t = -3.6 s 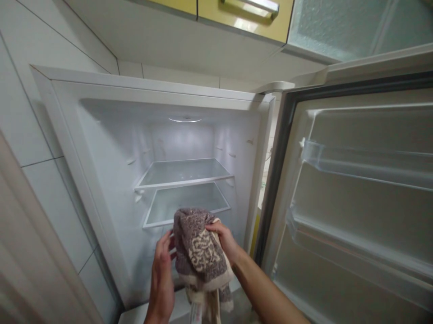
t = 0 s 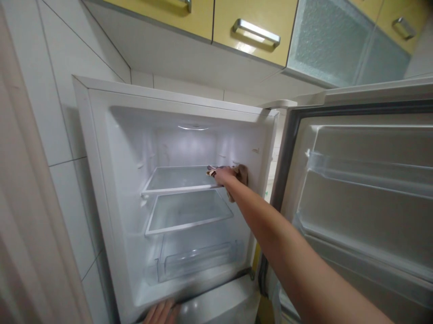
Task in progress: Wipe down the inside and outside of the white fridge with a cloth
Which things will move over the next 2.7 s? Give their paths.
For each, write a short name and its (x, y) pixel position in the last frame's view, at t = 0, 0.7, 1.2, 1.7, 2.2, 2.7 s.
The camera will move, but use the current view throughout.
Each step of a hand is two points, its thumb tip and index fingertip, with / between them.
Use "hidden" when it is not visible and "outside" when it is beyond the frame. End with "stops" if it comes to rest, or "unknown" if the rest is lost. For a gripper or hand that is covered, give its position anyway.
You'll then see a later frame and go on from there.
brown and cream patterned cloth: (229, 176) (191, 168) (167, 176) (219, 173) (208, 171) (190, 168)
right hand: (212, 176)/(217, 177) (176, 167)/(180, 169) (151, 181)/(147, 177) (201, 171)/(203, 170) (192, 172)/(193, 168) (170, 168)/(174, 167)

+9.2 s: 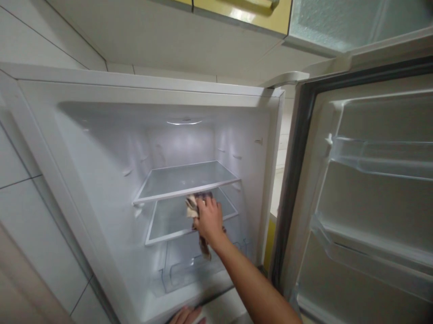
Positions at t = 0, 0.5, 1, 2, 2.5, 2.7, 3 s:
brown and cream patterned cloth: (201, 216) (186, 216) (173, 216) (194, 202) (203, 197) (201, 198) (174, 218)

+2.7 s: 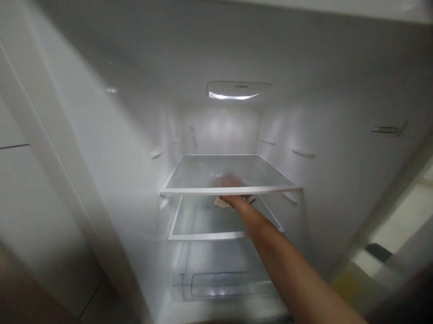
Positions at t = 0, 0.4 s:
brown and cream patterned cloth: (232, 195) (200, 214)
right hand: (220, 185)/(218, 186) (182, 216)/(182, 208)

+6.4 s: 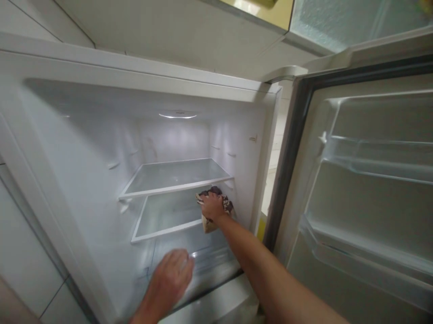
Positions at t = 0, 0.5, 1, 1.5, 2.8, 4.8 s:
brown and cream patterned cloth: (215, 208) (220, 199) (201, 203) (180, 207) (213, 205) (191, 184)
left hand: (188, 267)/(192, 258) (176, 231)/(176, 213) stops
right hand: (203, 204)/(202, 199) (208, 193)/(208, 193) unknown

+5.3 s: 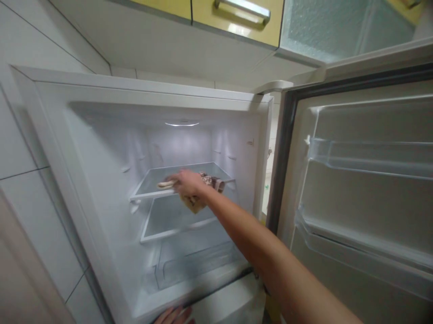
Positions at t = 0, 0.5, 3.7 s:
brown and cream patterned cloth: (196, 189) (74, 184) (157, 215)
right hand: (173, 187)/(166, 183) (28, 206)/(37, 174) (208, 225)/(198, 207)

